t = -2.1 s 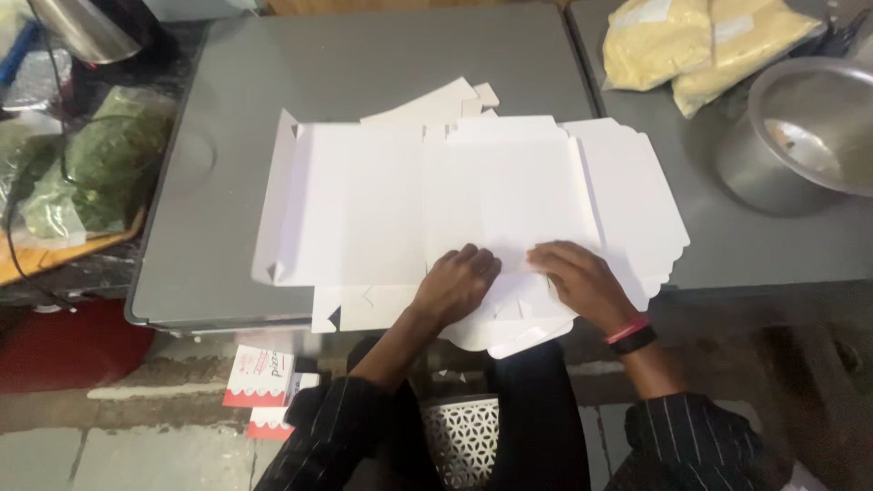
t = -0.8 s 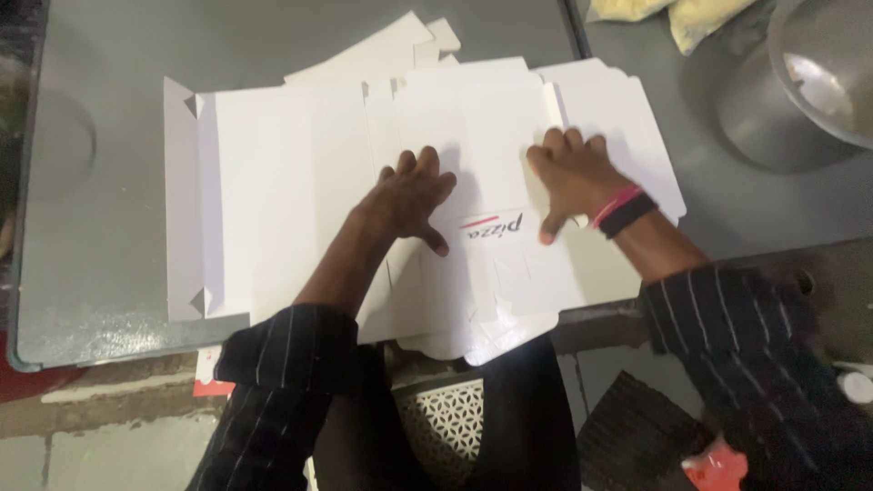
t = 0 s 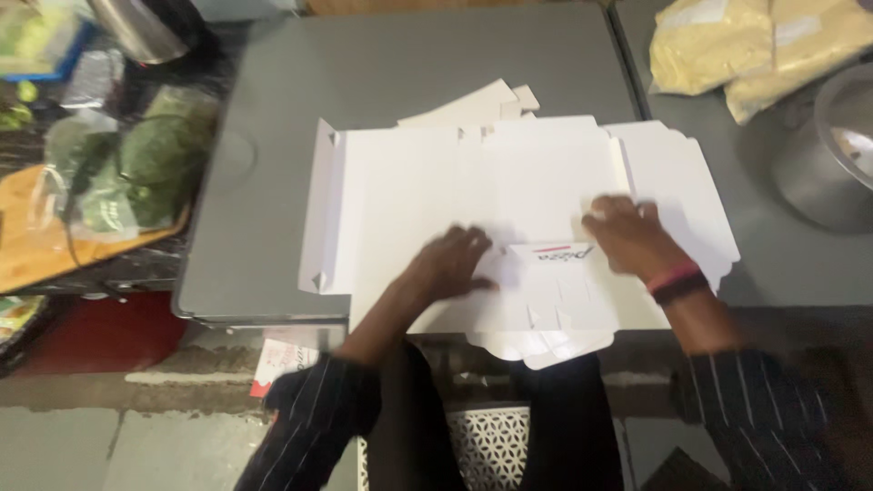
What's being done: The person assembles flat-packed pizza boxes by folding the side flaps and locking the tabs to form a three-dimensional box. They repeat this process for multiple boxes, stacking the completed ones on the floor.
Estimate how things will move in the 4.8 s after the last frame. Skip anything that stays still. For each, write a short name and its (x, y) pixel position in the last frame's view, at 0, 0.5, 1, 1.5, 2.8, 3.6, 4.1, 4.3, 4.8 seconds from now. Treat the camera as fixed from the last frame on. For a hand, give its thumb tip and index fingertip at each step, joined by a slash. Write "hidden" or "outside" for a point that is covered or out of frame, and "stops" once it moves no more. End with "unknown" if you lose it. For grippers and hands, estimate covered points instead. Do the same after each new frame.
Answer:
white cardboard pizza box with red print: (467, 199) (473, 196) (475, 204) (475, 206) (488, 213) (476, 207) (506, 214) stops
left hand: (491, 287)/(486, 240) (474, 289)/(488, 252) (476, 272)/(478, 268) (479, 274)/(458, 211) (493, 289)/(489, 211) (444, 302)/(442, 265) (419, 300)/(429, 273) (426, 295)/(432, 282) (424, 298)/(414, 279)
right hand: (616, 254)/(591, 237) (576, 263)/(573, 256) (571, 266)/(579, 259) (561, 276)/(570, 267) (491, 169)/(479, 164) (520, 292)/(511, 246) (585, 254)/(572, 247) (544, 288)/(524, 260) (482, 284)/(470, 265)

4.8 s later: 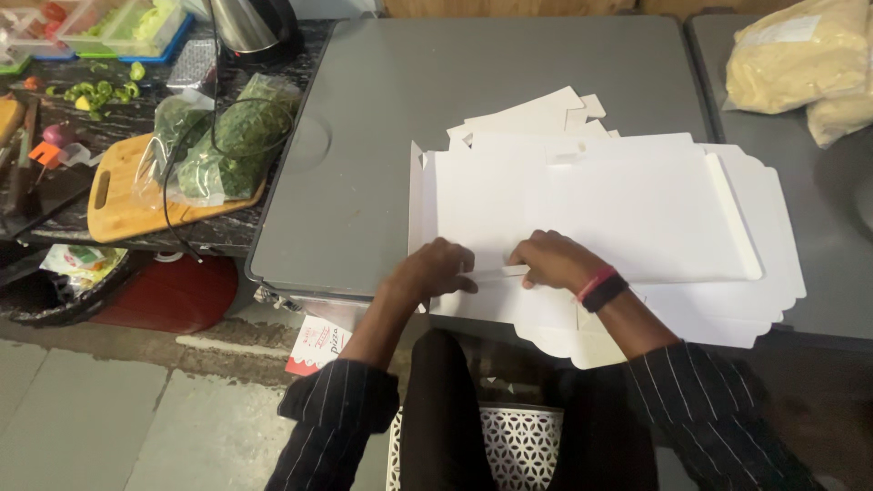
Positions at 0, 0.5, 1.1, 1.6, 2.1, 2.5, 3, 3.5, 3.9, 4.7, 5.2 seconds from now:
white cardboard pizza box with red print: (566, 215) (579, 217) (597, 195) (601, 201) (598, 196) (597, 199) (565, 212) (547, 214) (551, 203) (546, 188) (532, 197)
left hand: (470, 291)/(461, 273) (460, 288)/(449, 262) (489, 248)/(490, 237) (490, 267)/(481, 235) (484, 269)/(480, 226) (442, 266)/(453, 216) (372, 186)/(393, 163) (451, 300)/(469, 266) (539, 308)/(559, 282) (576, 269)/(577, 263) (563, 277)/(565, 240)
right hand: (529, 285)/(517, 265) (507, 296)/(511, 269) (509, 256)/(515, 238) (497, 264)/(506, 238) (562, 274)/(569, 232) (575, 273)/(575, 230) (570, 285)/(559, 276) (612, 257)/(607, 224) (588, 344)/(587, 301) (643, 298)/(642, 275) (622, 305)/(641, 280)

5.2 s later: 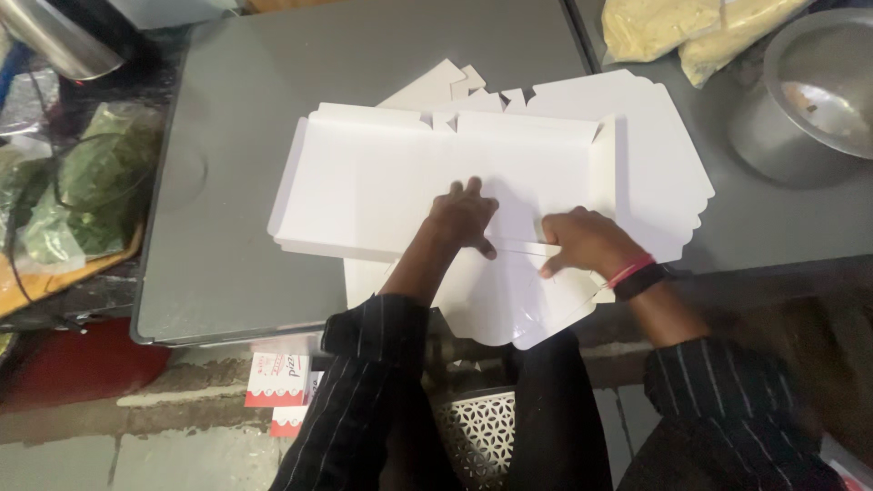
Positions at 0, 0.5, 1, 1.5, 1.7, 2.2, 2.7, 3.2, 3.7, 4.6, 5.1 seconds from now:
left hand: (490, 257)/(486, 220) (470, 272)/(477, 223) (458, 270)/(462, 232) (529, 268)/(546, 250) (545, 281)/(558, 272) (519, 291)/(536, 285) (521, 293)/(538, 286) (469, 300)/(497, 287) (560, 335)/(561, 267) (541, 299)/(558, 274) (451, 285)/(426, 262)
right hand: (546, 275)/(561, 246) (515, 282)/(526, 218) (576, 276)/(585, 209) (609, 300)/(597, 275) (617, 287)/(608, 271) (610, 264)/(611, 265) (584, 272)/(599, 266) (620, 308)/(607, 293) (602, 238)/(612, 244) (603, 286)/(578, 260) (593, 241)/(609, 249)

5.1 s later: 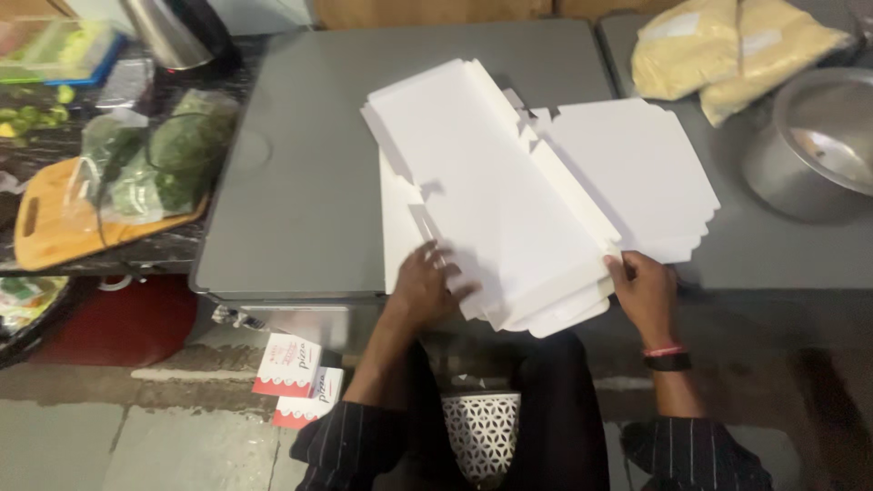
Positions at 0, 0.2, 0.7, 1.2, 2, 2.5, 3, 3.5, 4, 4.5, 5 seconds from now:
white cardboard pizza box with red print: (480, 180) (478, 188) (458, 217) (451, 223) (453, 221) (452, 219) (465, 216) (460, 216) (449, 208) (441, 203) (404, 220)
left hand: (471, 279)/(451, 256) (469, 286)/(452, 284) (558, 268)/(567, 258) (553, 281)/(558, 274) (565, 284)/(563, 275) (563, 282)/(562, 274) (572, 284)/(573, 274) (553, 276)/(566, 255) (347, 294)/(373, 279) (441, 319)/(448, 318) (464, 321)/(476, 319)
right hand: (608, 258)/(624, 267) (623, 268)/(626, 287) (593, 331)/(593, 320) (584, 306)/(585, 298) (586, 299)/(586, 295) (585, 290)/(582, 287) (615, 327)/(618, 309) (563, 352)/(577, 337) (375, 382)/(393, 345) (479, 371)/(475, 358) (492, 344)/(492, 333)

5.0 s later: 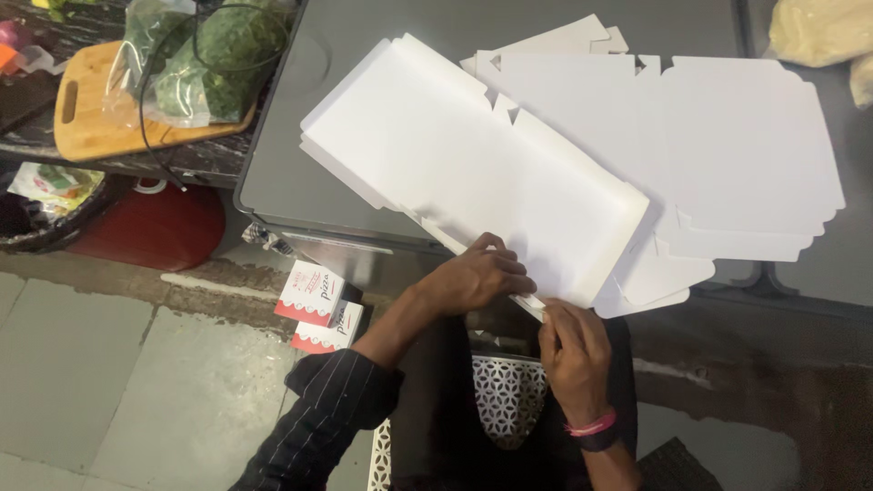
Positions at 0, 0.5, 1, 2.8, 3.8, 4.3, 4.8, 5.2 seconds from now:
white cardboard pizza box with red print: (471, 166) (486, 159) (490, 158) (470, 179) (497, 191) (488, 177) (608, 150) (601, 181)
left hand: (518, 286)/(529, 286) (515, 297)/(526, 280) (514, 282)/(530, 275) (527, 293)/(538, 284) (459, 269)/(435, 256) (414, 254)/(404, 206) (594, 405)/(564, 390) (455, 320)/(480, 298)
right hand: (548, 316)/(549, 305) (557, 302)/(561, 295) (560, 297)/(561, 291) (691, 423)/(671, 388) (501, 366)/(508, 344) (560, 147)/(560, 151) (615, 228)/(623, 221) (607, 265)/(616, 253)

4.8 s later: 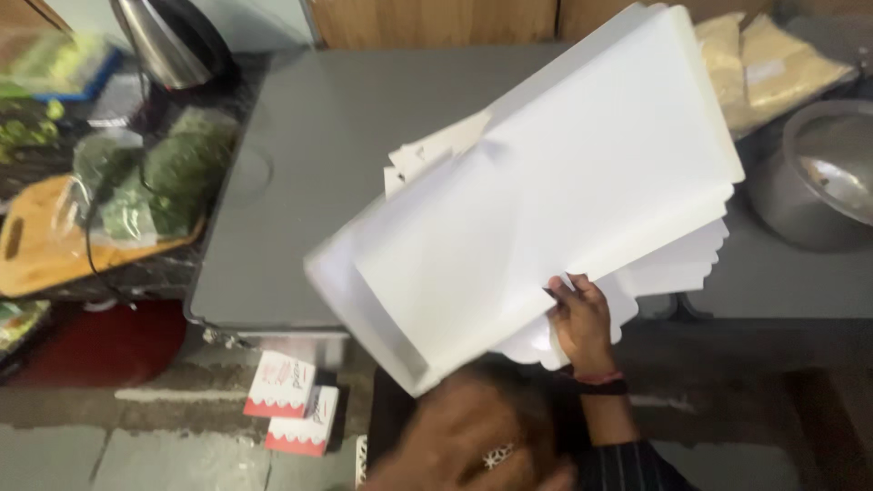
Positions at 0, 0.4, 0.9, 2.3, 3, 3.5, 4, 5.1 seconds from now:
white cardboard pizza box with red print: (532, 211) (532, 238) (562, 289) (615, 355) (587, 274) (578, 275) (587, 293) (581, 284)
left hand: (540, 464)/(511, 454) (418, 394)/(442, 366) (451, 349)/(451, 340) (477, 329)/(481, 312) (475, 315)/(476, 306) (486, 319)/(489, 310) (508, 326)/(505, 324) (503, 275)/(533, 227)
right hand: (553, 279)/(559, 271) (554, 314)/(560, 301) (548, 323)/(559, 310) (568, 316)/(558, 291) (565, 302)/(572, 285) (558, 298)/(558, 290) (529, 297)/(536, 267) (596, 309)/(610, 269)

